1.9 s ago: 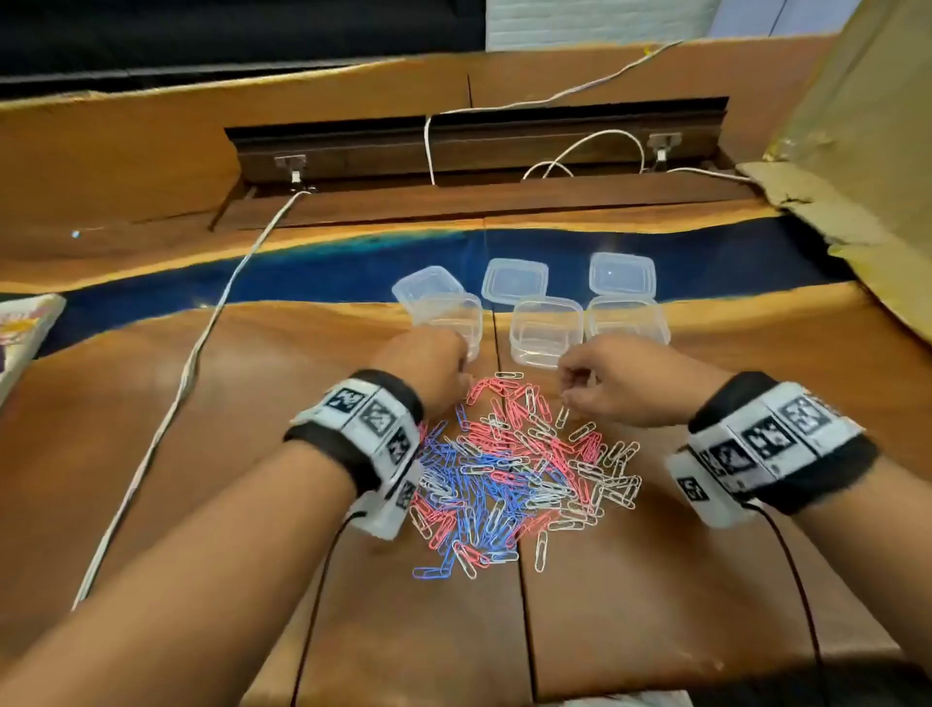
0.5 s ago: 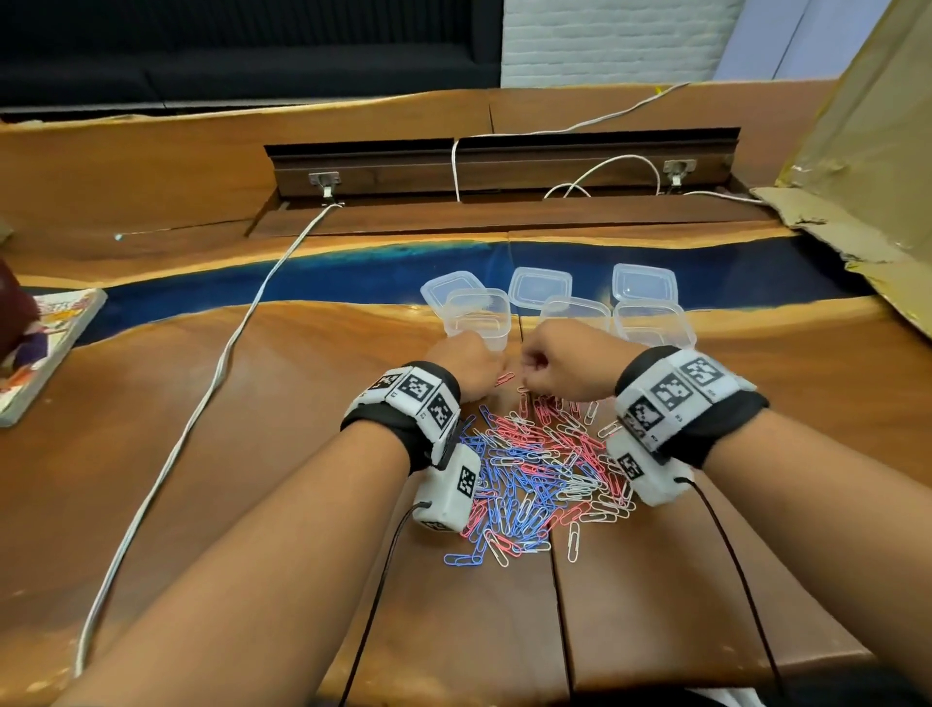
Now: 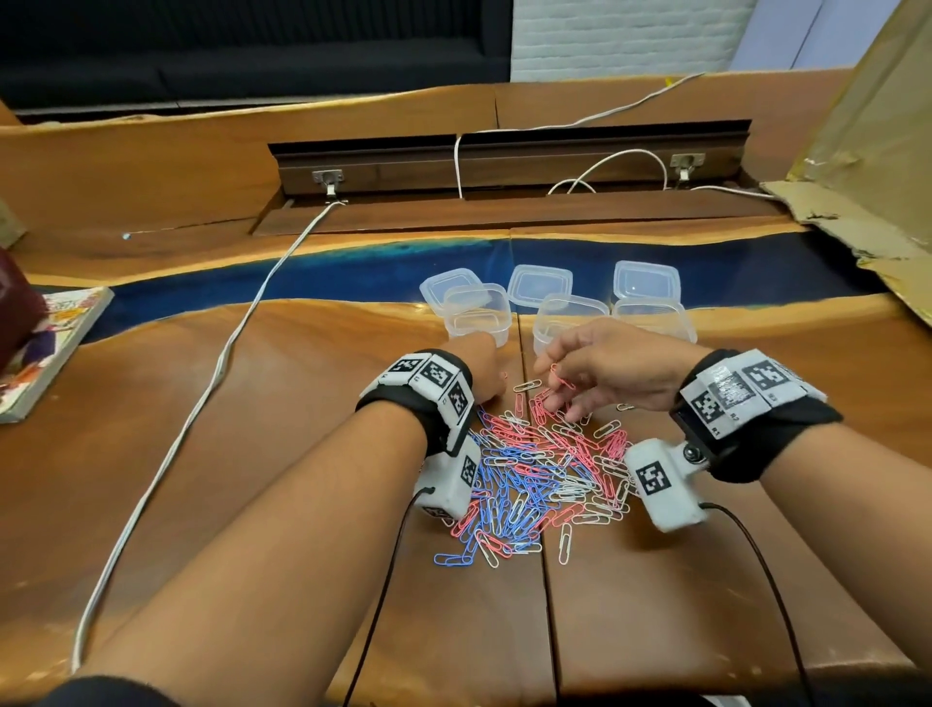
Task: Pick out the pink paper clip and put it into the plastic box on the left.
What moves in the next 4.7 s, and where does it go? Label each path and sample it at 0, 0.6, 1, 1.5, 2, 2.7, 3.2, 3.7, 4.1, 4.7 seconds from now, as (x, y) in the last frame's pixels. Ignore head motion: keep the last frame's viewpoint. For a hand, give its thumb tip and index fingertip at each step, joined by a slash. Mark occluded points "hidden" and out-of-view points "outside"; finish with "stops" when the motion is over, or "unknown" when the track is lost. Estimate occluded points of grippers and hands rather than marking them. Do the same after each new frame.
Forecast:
bunch of pink paper clips: hidden (476, 368) (480, 374) (485, 380) (490, 387) hidden hidden hidden hidden hidden
left hand: (504, 381)/(488, 382) (489, 359)/(488, 358) (524, 340)/(505, 369) (518, 398)/(505, 395) (492, 372)/(493, 371) (504, 432)/(490, 411) (505, 395)/(493, 405) (480, 407)/(491, 405) (518, 431)/(503, 414) (466, 393)/(469, 389)
right hand: (557, 374)/(540, 374) (518, 401)/(542, 394) (546, 372)/(548, 374) (527, 373)/(539, 381) (521, 374)/(541, 381) (539, 393)/(567, 395) (545, 414)/(563, 412) (553, 392)/(548, 386) (524, 422)/(558, 412) (532, 378)/(531, 377)

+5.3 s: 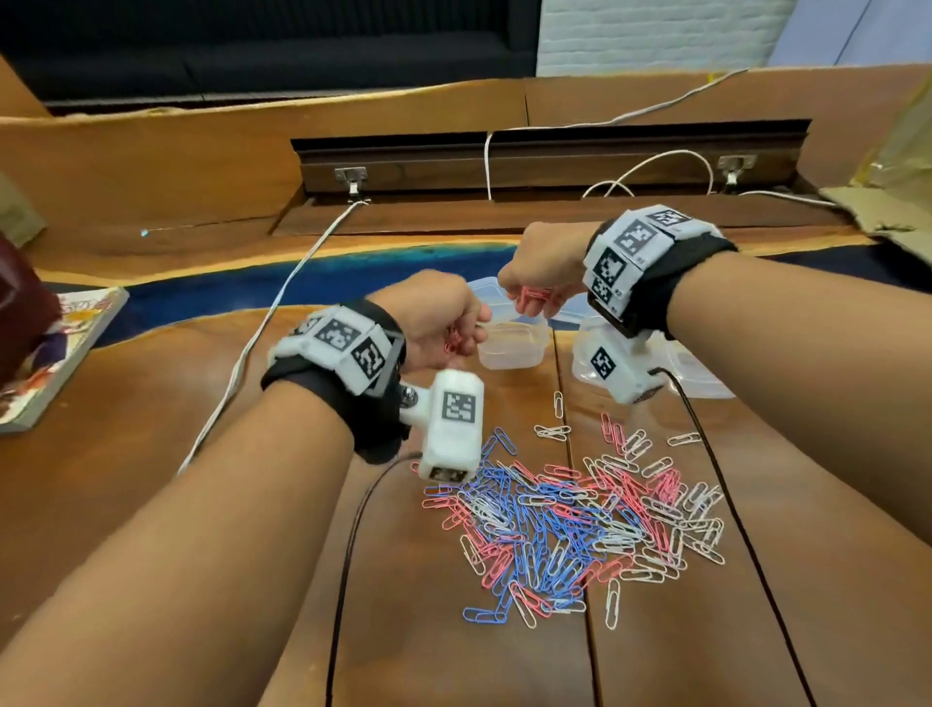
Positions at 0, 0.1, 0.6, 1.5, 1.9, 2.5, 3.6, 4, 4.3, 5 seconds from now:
bunch of pink paper clips: (533, 296) (515, 317) (509, 343) stops
bunch of pink paper clips: (453, 341) (457, 309) hidden hidden hidden hidden hidden hidden hidden hidden
bunch of pink paper clips: hidden hidden hidden hidden (642, 424) hidden (642, 470) (659, 477) (680, 468) hidden
left hand: (457, 340)/(483, 323) (461, 312)/(490, 298) (510, 316)/(513, 313) (563, 474)/(560, 470) (537, 434)/(567, 443) (552, 469)/(548, 477) (583, 447)/(603, 461) (615, 489)/(617, 481) (608, 438)/(601, 451) (630, 457)/(654, 477)
right hand: (511, 289)/(516, 301) (514, 289)/(519, 299) (585, 309)/(588, 329) (599, 437)/(606, 425) (623, 406)/(617, 417) (628, 419)/(665, 435) (635, 459)/(654, 475) (657, 473)/(646, 467) (665, 441)/(629, 448) (666, 424)/(700, 461)

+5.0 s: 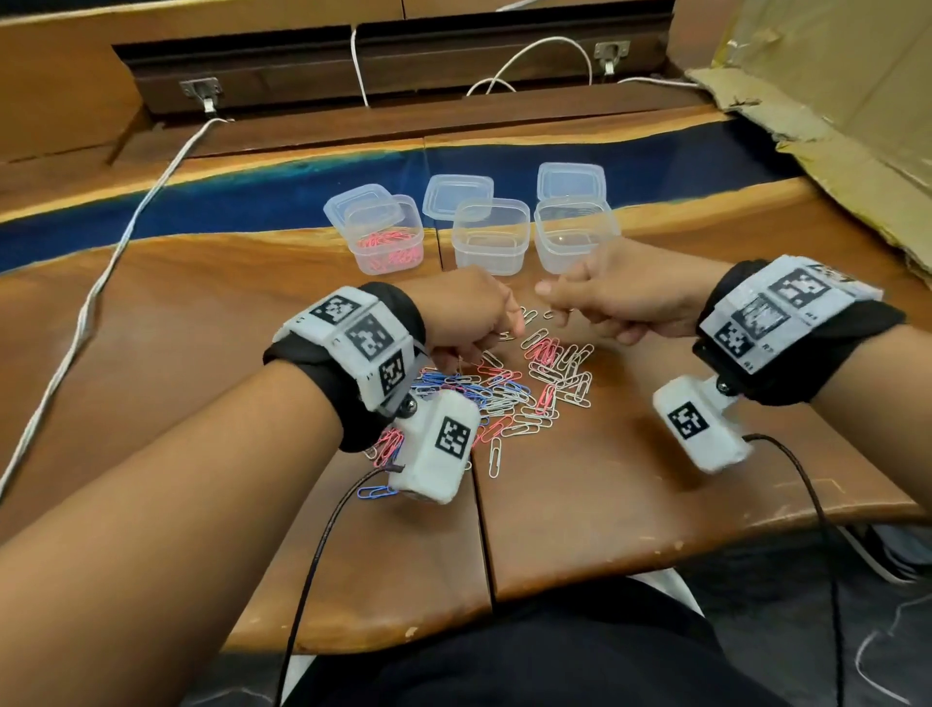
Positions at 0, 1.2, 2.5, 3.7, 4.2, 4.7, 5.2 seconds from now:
bunch of pink paper clips: hidden (558, 324) hidden (408, 183) hidden hidden hidden
left hand: (502, 328)/(524, 342) (519, 368)/(512, 358) (517, 362)/(503, 354) (313, 227)/(330, 207) (342, 192)/(370, 193) (323, 240)/(357, 230) (323, 379)/(338, 345)
right hand: (531, 293)/(563, 321) (565, 328)/(559, 320) (554, 357)/(561, 360) (390, 188)/(384, 187) (385, 165)/(390, 170) (387, 221)/(388, 234) (362, 339)/(362, 347)

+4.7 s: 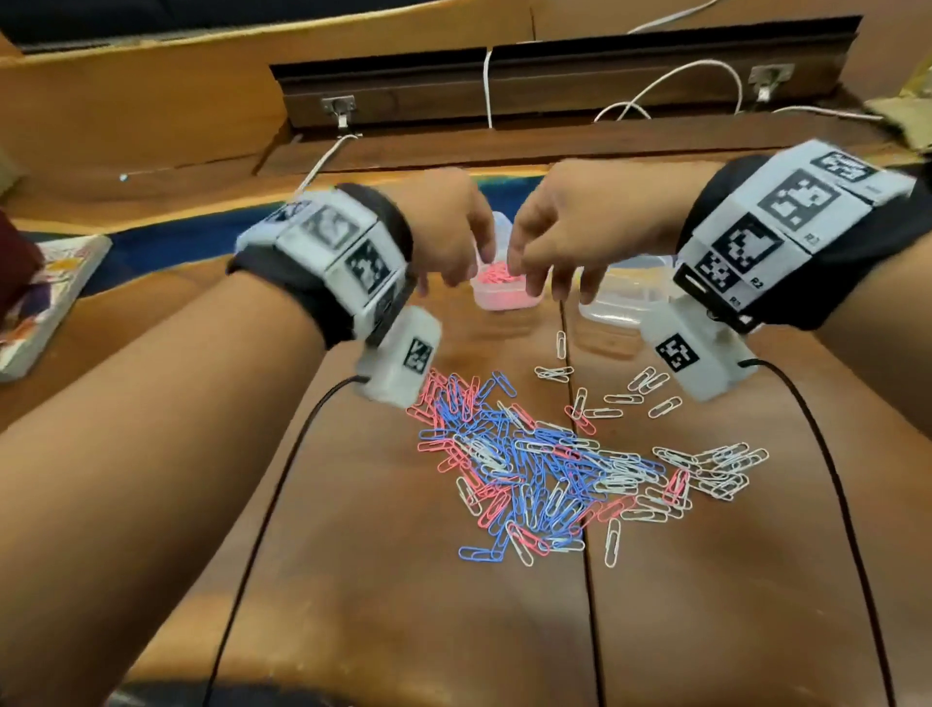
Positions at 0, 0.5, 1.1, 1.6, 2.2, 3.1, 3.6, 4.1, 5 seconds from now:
bunch of pink paper clips: hidden (435, 393) (426, 394) (420, 398) (422, 401) (425, 404) (406, 375) hidden hidden
bunch of pink paper clips: hidden hidden hidden hidden hidden hidden (482, 374) (512, 338) hidden
left hand: (455, 277)/(489, 268) (432, 415)/(449, 380) (420, 396)/(414, 393) (413, 386)/(436, 383) (429, 357)/(374, 358) (421, 406)/(408, 410) (394, 374)/(415, 378) (403, 330)/(380, 373) (386, 391)/(378, 404)
right hand: (526, 265)/(523, 277) (481, 383)/(479, 391) (463, 378)/(464, 371) (480, 379)/(477, 373) (476, 385)/(484, 387) (476, 411)/(476, 389) (487, 378)/(511, 388) (537, 354)/(540, 340) (524, 420)/(551, 404)

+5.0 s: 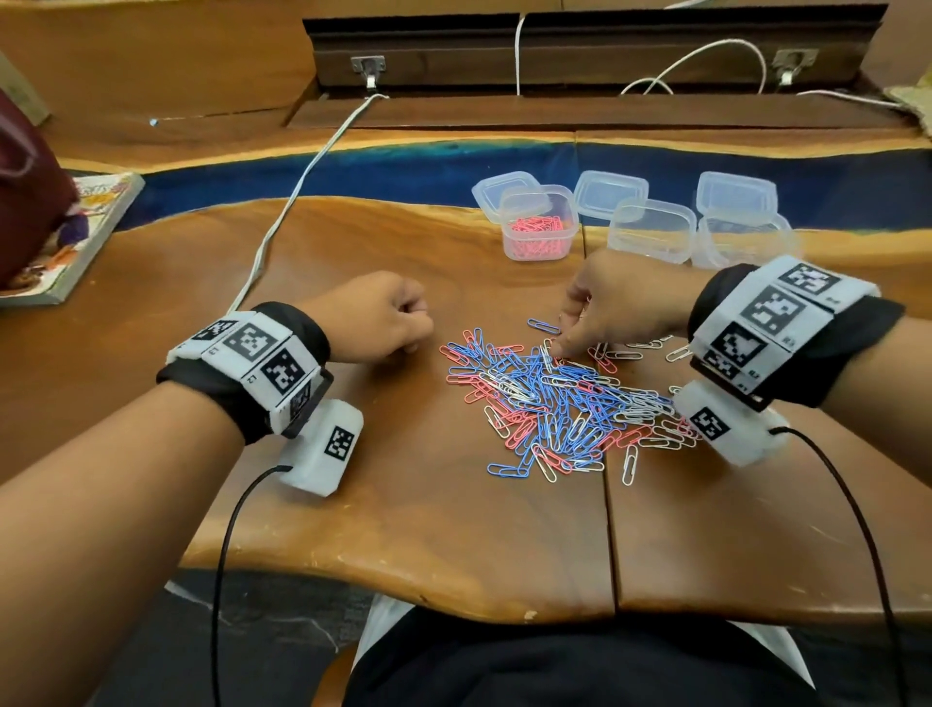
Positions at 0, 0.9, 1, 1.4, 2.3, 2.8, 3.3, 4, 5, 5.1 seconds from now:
bunch of pink paper clips: hidden (457, 356) (454, 348) (441, 310) (465, 331) (476, 340) (481, 280) (489, 183) hidden hidden
bunch of pink paper clips: hidden (545, 308) (584, 306) hidden hidden (589, 285) (597, 281) hidden hidden hidden
left hand: (419, 325)/(414, 334) (450, 360)/(441, 355) (451, 348)/(442, 349) (433, 311)/(438, 310) (478, 333)/(477, 320) (471, 327)/(467, 325) (469, 330)/(456, 327) (508, 171)/(503, 162) (463, 332)/(463, 325) (459, 371)/(456, 358)
right hand: (549, 357)/(575, 344) (542, 327)/(529, 329) (552, 307)/(523, 304) (516, 344)/(517, 335) (508, 332)/(525, 339) (572, 286)/(577, 270) (559, 282)/(553, 276) (517, 104)/(535, 151) (593, 358)/(626, 360) (590, 353)/(623, 362)

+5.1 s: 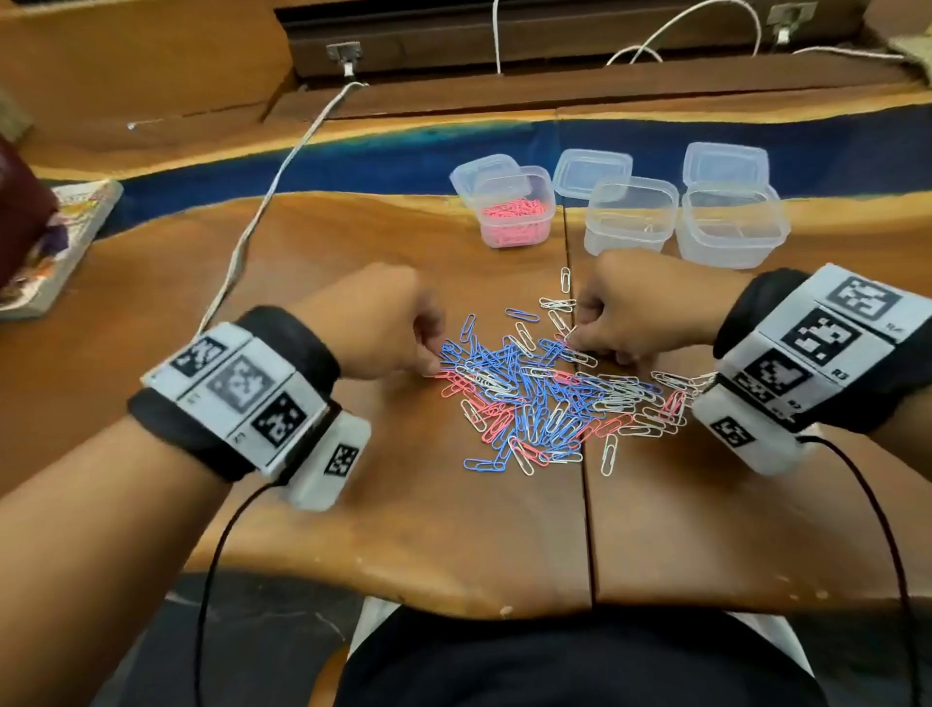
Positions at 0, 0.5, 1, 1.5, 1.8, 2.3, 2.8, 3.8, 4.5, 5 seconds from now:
bunch of pink paper clips: hidden hidden hidden (560, 355) (531, 340) (482, 417) (549, 376) hidden (635, 375) hidden
bunch of pink paper clips: (451, 380) (453, 383) (453, 381) (447, 366) (443, 357) (414, 359) hidden hidden (534, 463) hidden
left hand: (434, 365)/(430, 352) (440, 383)/(425, 387) (462, 397)/(451, 371) (446, 389)/(431, 394) (434, 353)/(434, 352) (434, 337)/(431, 359) (455, 405)/(446, 404) (466, 358)/(454, 380) (530, 452)/(531, 443) (513, 373)/(501, 392)
right hand: (568, 341)/(602, 348) (593, 350)/(595, 343) (587, 355)/(604, 344) (564, 382)/(532, 352) (521, 384)/(525, 369) (477, 424)/(486, 411) (522, 354)/(527, 360) (507, 372)/(525, 382) (618, 372)/(589, 354) (591, 445)/(597, 441)

